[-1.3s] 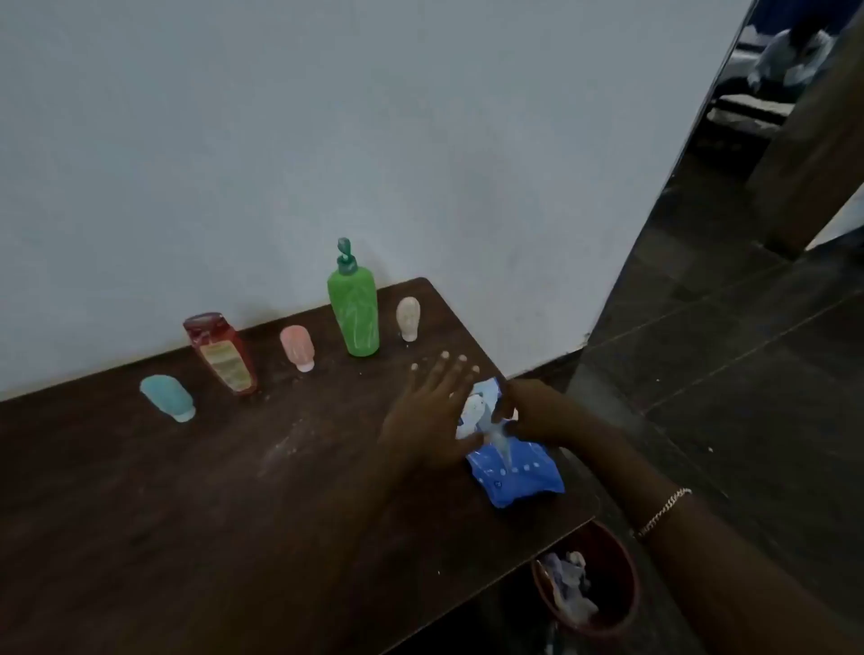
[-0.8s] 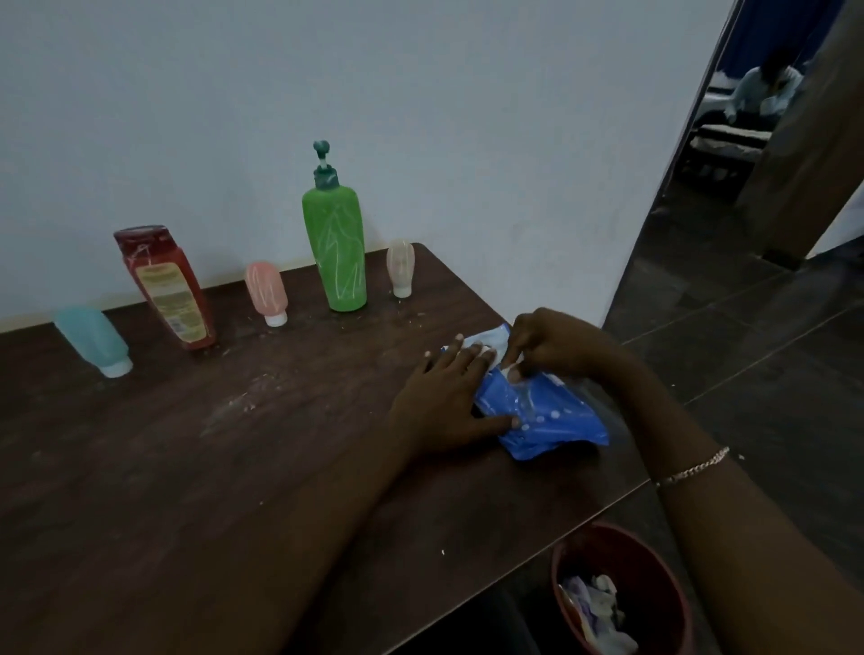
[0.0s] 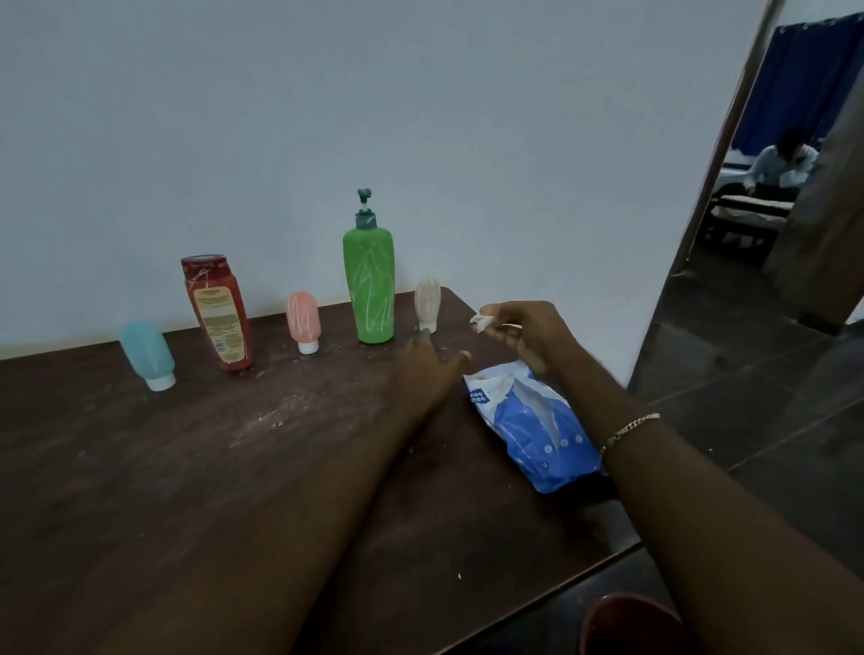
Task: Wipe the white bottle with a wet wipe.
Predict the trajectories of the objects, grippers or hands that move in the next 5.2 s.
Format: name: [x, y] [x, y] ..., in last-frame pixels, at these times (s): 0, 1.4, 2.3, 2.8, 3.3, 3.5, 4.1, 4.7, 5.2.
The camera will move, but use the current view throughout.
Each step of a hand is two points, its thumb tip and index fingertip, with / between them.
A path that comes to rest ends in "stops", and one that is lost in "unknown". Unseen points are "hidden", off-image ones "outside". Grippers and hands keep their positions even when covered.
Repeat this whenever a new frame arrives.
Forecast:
small white squeeze bottle: [428, 305] [421, 308] [264, 405] [258, 403] [255, 405] [262, 408] [258, 408] [269, 408] [268, 410]
white wet wipe: [482, 321] [449, 308] [303, 400] [272, 420] [269, 425] [292, 413] [289, 412] [317, 396] [310, 399]
left hand: [470, 349]/[436, 340] [433, 331]/[409, 327] [258, 425]/[247, 404] [254, 426]/[239, 406] [255, 425]/[242, 408] [256, 429]/[240, 413] stops
right hand: [495, 321]/[484, 319] [450, 313]/[450, 305] [297, 405]/[305, 389] [274, 418]/[273, 407] [269, 420]/[268, 414] [284, 407]/[290, 405] [286, 409]/[284, 396] [311, 391]/[313, 389] [302, 396]/[303, 387]

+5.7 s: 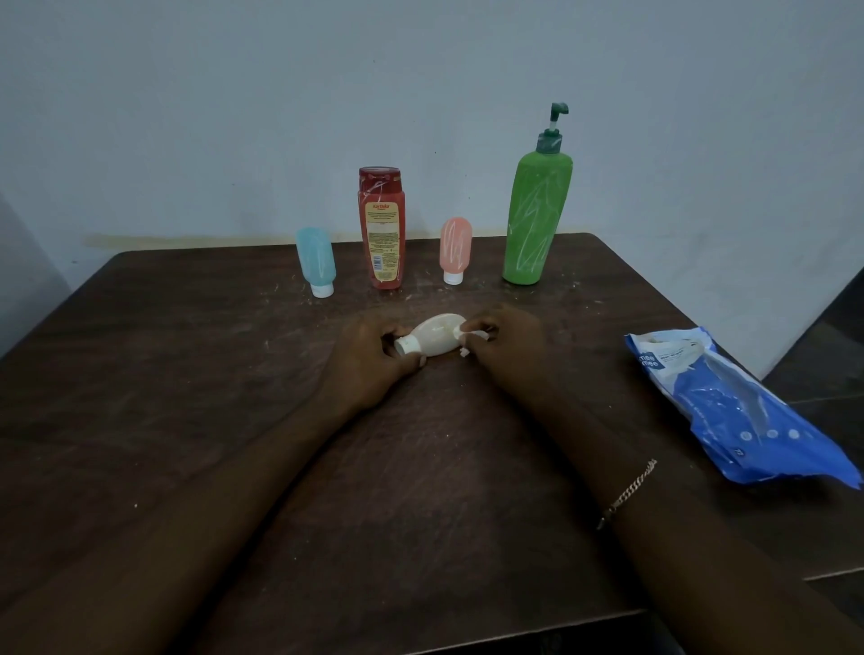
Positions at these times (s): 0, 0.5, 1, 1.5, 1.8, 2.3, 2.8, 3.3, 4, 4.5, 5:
small white squeeze bottle: [435, 335] [433, 336] [418, 342] [421, 336] [414, 343] [414, 344] [414, 344] [432, 337] [434, 338] [423, 341] [420, 340]
white wet wipe: [468, 339] [467, 330] [434, 334] [429, 350] [427, 336] [429, 335] [430, 340] [458, 335] [454, 318] [437, 333] [436, 341]
right hand: [466, 333]/[461, 324] [462, 324]/[461, 312] [437, 330]/[434, 314] [427, 349]/[421, 332] [427, 332]/[423, 320] [424, 333]/[422, 322] [429, 341]/[423, 331] [459, 329]/[454, 319] [454, 316]/[451, 308] [441, 329]/[435, 317] [434, 341]/[430, 334]

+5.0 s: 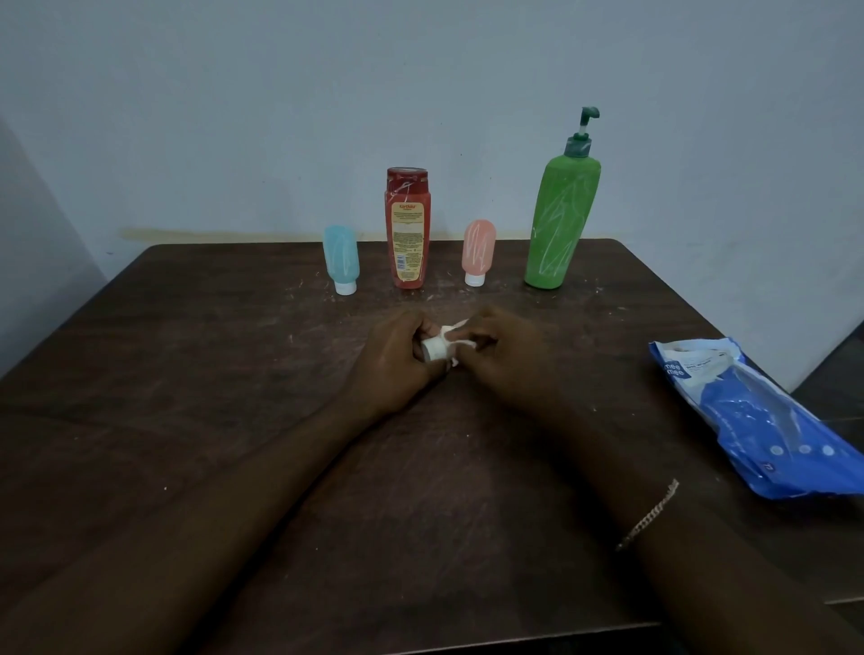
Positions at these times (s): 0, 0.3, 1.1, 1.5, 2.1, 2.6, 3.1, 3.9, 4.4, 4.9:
small white squeeze bottle: [441, 343] [461, 339] [450, 338] [459, 343] [456, 343] [458, 342] [455, 341] [445, 341] [457, 340] [457, 343]
white wet wipe: [458, 344] [488, 326] [478, 334] [497, 342] [493, 346] [494, 345] [483, 347] [463, 366] [482, 348] [482, 339]
right hand: [456, 344]/[452, 337] [495, 316]/[489, 303] [480, 338]/[474, 317] [496, 342]/[496, 325] [492, 339]/[483, 335] [490, 344]/[486, 334] [480, 338]/[472, 328] [460, 350]/[453, 345] [481, 349]/[474, 340] [483, 340]/[475, 324]

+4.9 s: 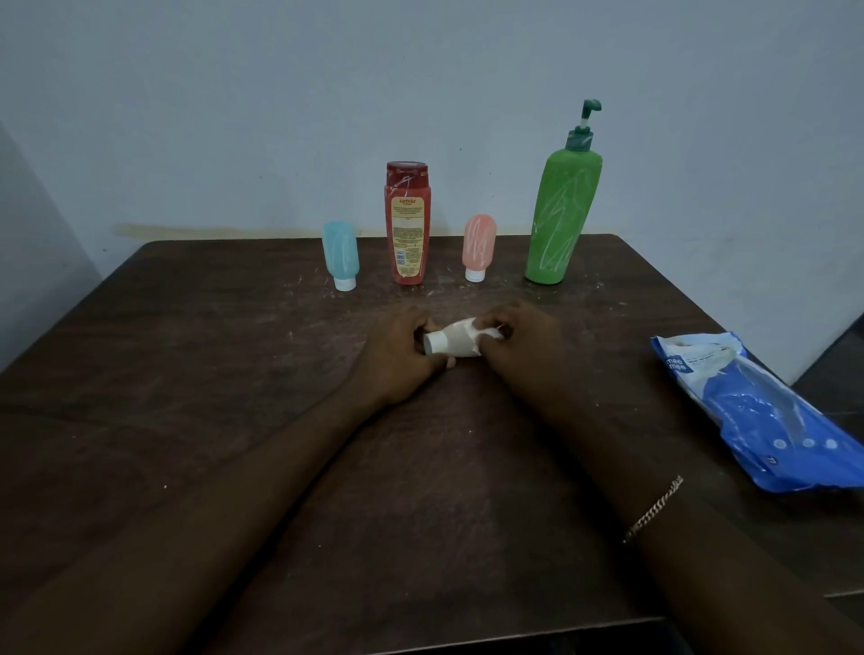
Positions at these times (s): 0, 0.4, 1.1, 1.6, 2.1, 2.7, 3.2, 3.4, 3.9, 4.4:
left hand: [453, 360]/[435, 338] [450, 361]/[436, 337] [455, 354]/[437, 332] [452, 358]/[442, 328] [450, 359]/[442, 331] [453, 360]/[445, 329] [446, 355]/[443, 323] [446, 351]/[444, 323] [449, 351]/[441, 329] [448, 343]/[445, 323]
right hand: [484, 336]/[476, 320] [475, 326]/[465, 311] [487, 340]/[480, 331] [496, 313]/[491, 306] [475, 328]/[467, 318] [489, 318]/[485, 309] [489, 337]/[487, 307] [477, 339]/[470, 314] [479, 340]/[476, 318] [474, 332]/[468, 309]

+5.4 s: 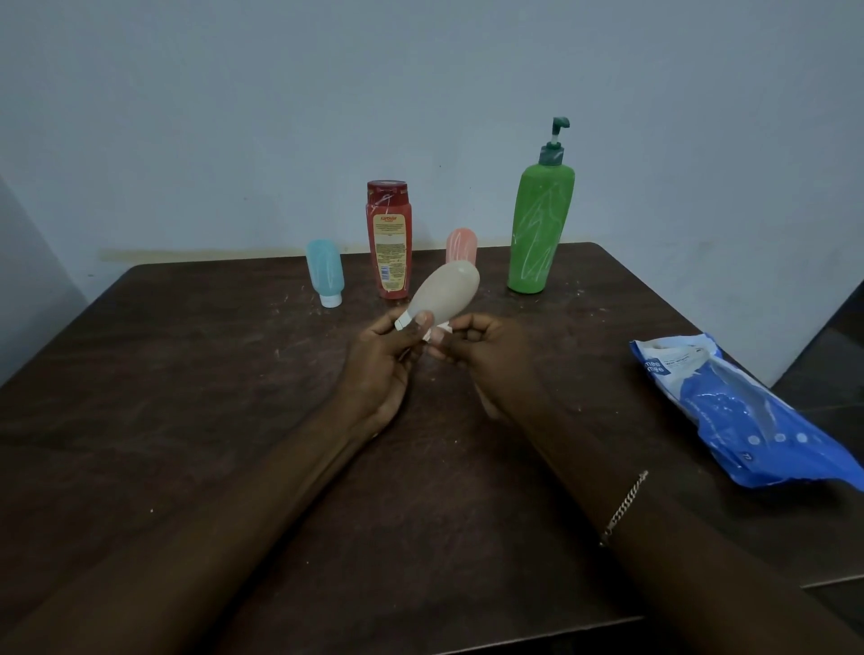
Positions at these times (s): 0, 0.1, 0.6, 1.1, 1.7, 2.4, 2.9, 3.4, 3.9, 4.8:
small white squeeze bottle: [441, 293] [441, 292] [442, 312] [401, 324] [430, 349] [446, 362] [410, 315] [407, 343] stops
white wet wipe: [439, 331] [441, 328] [486, 306] [427, 373] [449, 339] [463, 337] [437, 331] [440, 321] [443, 341] [448, 342]
left hand: [426, 315]/[431, 306] [428, 315]/[433, 307] [429, 330]/[425, 315] [406, 306]/[408, 299] [433, 365]/[432, 333] [439, 371]/[447, 346] [429, 333]/[415, 296] [420, 371]/[422, 337] [419, 374]/[421, 336] [427, 373]/[429, 338]
right hand: [433, 334]/[439, 331] [436, 332]/[439, 328] [488, 300]/[483, 291] [423, 363]/[422, 361] [458, 347]/[450, 330] [472, 340]/[455, 338] [443, 332]/[432, 322] [454, 332]/[448, 305] [451, 342]/[446, 323] [454, 346]/[452, 330]

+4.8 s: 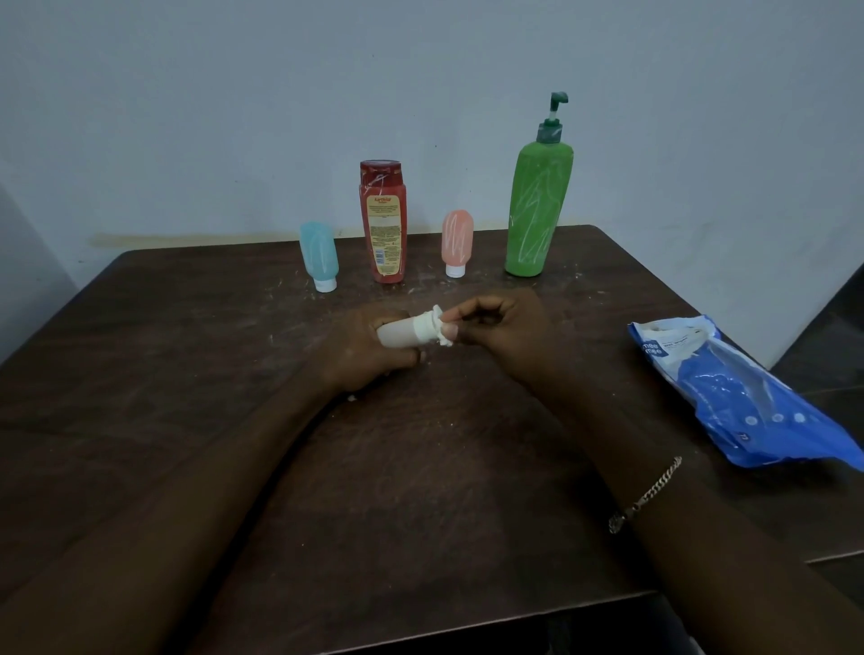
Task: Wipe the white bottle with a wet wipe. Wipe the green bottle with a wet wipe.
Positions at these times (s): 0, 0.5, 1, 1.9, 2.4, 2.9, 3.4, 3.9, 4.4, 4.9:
small white squeeze bottle: [405, 332] [411, 335] [450, 307] [606, 226] [603, 245] [597, 244] stops
white wet wipe: [441, 325] [449, 323] [536, 285] [595, 291] [588, 292] [582, 292] [582, 293] [579, 295] [577, 294] [561, 288]
green pump bottle: [539, 204] [539, 204] [539, 204] [539, 204] [539, 204] [539, 204] [539, 204] [539, 204] [534, 210] [493, 261]
left hand: [421, 357]/[423, 322] [427, 361]/[426, 328] [441, 309]/[440, 299] [600, 214]/[600, 199] [600, 225]/[605, 219] [594, 224]/[599, 214] [620, 191]/[620, 175] [532, 148]/[532, 126] [549, 153]/[557, 135] [459, 205]/[449, 173]
right hand: [448, 329]/[445, 313] [458, 321]/[455, 309] [544, 280]/[534, 277] [594, 286]/[594, 278] [593, 285]/[595, 282] [586, 290]/[589, 284] [586, 288]/[581, 289] [581, 294]/[577, 288] [577, 295]/[573, 286] [554, 287]/[555, 281]

